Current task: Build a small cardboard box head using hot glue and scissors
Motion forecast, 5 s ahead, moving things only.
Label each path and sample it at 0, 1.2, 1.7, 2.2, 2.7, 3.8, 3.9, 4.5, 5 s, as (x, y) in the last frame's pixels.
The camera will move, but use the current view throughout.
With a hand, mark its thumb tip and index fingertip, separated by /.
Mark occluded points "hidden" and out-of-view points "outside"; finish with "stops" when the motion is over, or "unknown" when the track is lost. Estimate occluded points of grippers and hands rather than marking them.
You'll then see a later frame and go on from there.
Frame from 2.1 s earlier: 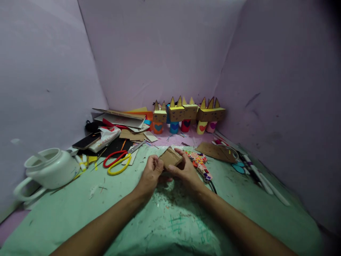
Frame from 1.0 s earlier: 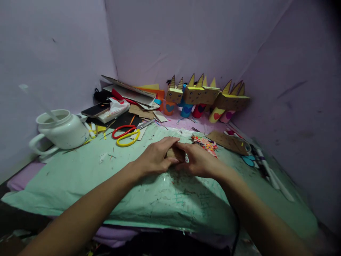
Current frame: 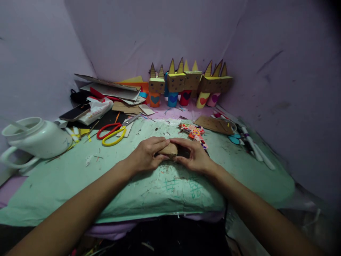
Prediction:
left hand: (166, 156)/(173, 142) (147, 128)/(144, 122) (144, 127)/(138, 131) (137, 122)/(125, 136) (138, 125)/(135, 123) (138, 117)/(144, 132) (138, 115)/(143, 137) (143, 128)/(135, 131) (147, 128)/(143, 128)

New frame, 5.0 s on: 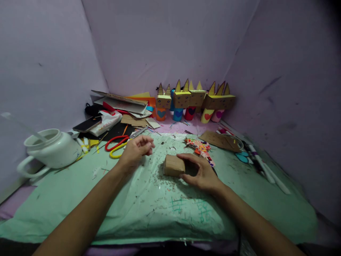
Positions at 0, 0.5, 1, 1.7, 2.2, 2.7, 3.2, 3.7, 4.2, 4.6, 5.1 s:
left hand: (156, 143)/(151, 143) (176, 162)/(174, 155) (176, 163)/(175, 159) (175, 163)/(175, 159) (181, 167)/(176, 160) (182, 168)/(176, 159) (181, 163)/(177, 160) (176, 158)/(174, 160) (172, 177)/(180, 161) (172, 176)/(177, 158) (173, 184)/(174, 166)
right hand: (182, 174)/(176, 157) (182, 174)/(175, 157) (182, 175)/(176, 157) (183, 175)/(176, 157) (182, 175)/(175, 157) (182, 175)/(175, 157) (182, 175)/(175, 157) (182, 175)/(176, 157) (182, 175)/(176, 158) (183, 176)/(176, 158) (182, 182)/(176, 162)

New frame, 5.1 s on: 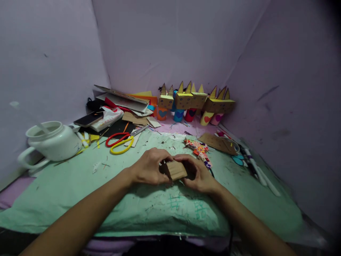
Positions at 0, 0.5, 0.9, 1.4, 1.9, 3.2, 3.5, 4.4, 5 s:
small cardboard box: (175, 170) (185, 147) (180, 152) (178, 160) (183, 152) (181, 163) (183, 164) (175, 167) (177, 157)
left hand: (172, 181)/(174, 164) (170, 150)/(167, 142) (176, 161)/(172, 144) (174, 169)/(177, 152) (177, 167)/(171, 135) (173, 169)/(181, 154) (172, 170)/(184, 155) (168, 171)/(181, 145) (177, 161)/(175, 146)
right hand: (181, 180)/(176, 161) (190, 155)/(184, 143) (182, 165)/(177, 146) (180, 167)/(178, 149) (193, 151)/(184, 145) (176, 168)/(175, 150) (177, 168)/(176, 151) (190, 165)/(183, 141) (181, 161)/(180, 146)

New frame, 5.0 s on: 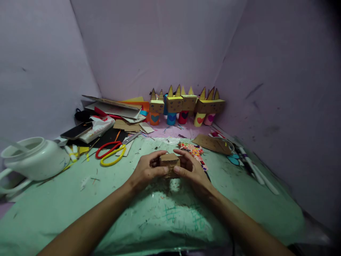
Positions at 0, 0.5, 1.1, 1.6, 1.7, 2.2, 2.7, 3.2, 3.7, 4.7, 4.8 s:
small cardboard box: (170, 164) (169, 165) (164, 159) (159, 154) (159, 154) (159, 158) stops
floral patterned hot glue gun: (193, 151) (193, 151) (192, 151) (197, 141) (193, 147) (176, 169) (177, 170) (178, 170) (182, 168) (184, 165) (180, 170)
left hand: (169, 169)/(168, 153) (170, 165)/(167, 153) (162, 159)/(162, 150) (158, 153)/(157, 149) (158, 152)/(157, 150) (161, 159)/(157, 148) (162, 159)/(157, 148) (160, 159)/(156, 148) (158, 158)/(154, 147) (160, 158)/(156, 148) (161, 158)/(155, 148)
right hand: (173, 168)/(173, 152) (171, 166)/(171, 155) (190, 156)/(200, 161) (191, 157)/(189, 157) (188, 161)/(188, 164) (182, 174)/(171, 160) (183, 173)/(173, 159) (184, 169)/(174, 157) (187, 167)/(177, 158) (187, 172)/(180, 158) (185, 173)/(177, 162)

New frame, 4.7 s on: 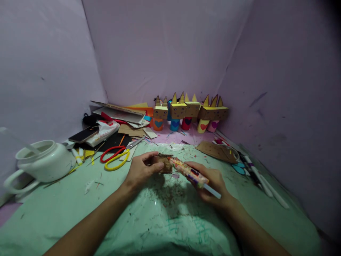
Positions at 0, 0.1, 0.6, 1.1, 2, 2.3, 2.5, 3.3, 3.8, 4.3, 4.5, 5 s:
small cardboard box: (164, 164) (162, 163) (161, 162) (168, 165) (164, 167) (164, 169) (166, 167) (166, 170) (168, 171) stops
floral patterned hot glue gun: (189, 173) (185, 178) (183, 177) (192, 171) (190, 172) (195, 159) (197, 154) (200, 155) (204, 160) (202, 181) (199, 182) (199, 185)
left hand: (164, 164)/(160, 154) (165, 164)/(159, 153) (167, 165)/(158, 152) (163, 164)/(162, 157) (161, 172)/(162, 159) (160, 175)/(163, 159) (162, 177)/(163, 158) (161, 182)/(159, 167) (163, 184)/(160, 168) (164, 182)/(160, 172) (162, 182)/(160, 173) (162, 181)/(161, 176)
right hand: (191, 180)/(184, 164) (189, 180)/(181, 169) (188, 180)/(179, 168) (196, 180)/(185, 165) (194, 179)/(184, 166) (194, 170)/(191, 165) (194, 164)/(194, 157) (198, 165)/(201, 156) (207, 174)/(201, 170) (209, 198)/(202, 193) (208, 201)/(205, 201) (206, 202)/(203, 201)

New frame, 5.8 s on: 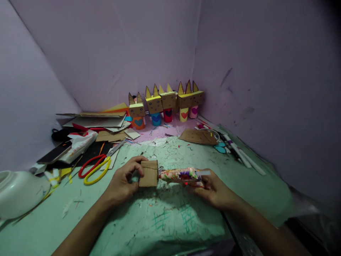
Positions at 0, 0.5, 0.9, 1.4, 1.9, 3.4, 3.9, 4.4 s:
small cardboard box: (149, 174) (150, 175) (150, 176) (150, 176) (150, 176) (152, 166) (150, 168) (155, 175)
floral patterned hot glue gun: (181, 176) (181, 174) (181, 171) (181, 168) (182, 168) (173, 150) stops
left hand: (144, 182)/(141, 178) (144, 181)/(141, 179) (143, 181)/(140, 181) (143, 182)/(141, 181) (144, 182)/(141, 181) (147, 179)/(148, 154) (154, 180)/(146, 154) (152, 182)/(152, 169)
right hand: (187, 190)/(184, 189) (187, 188)/(184, 187) (187, 185)/(182, 183) (186, 183)/(180, 180) (186, 183)/(181, 182) (174, 155)/(173, 148) (157, 177)/(150, 150) (157, 180)/(154, 167)

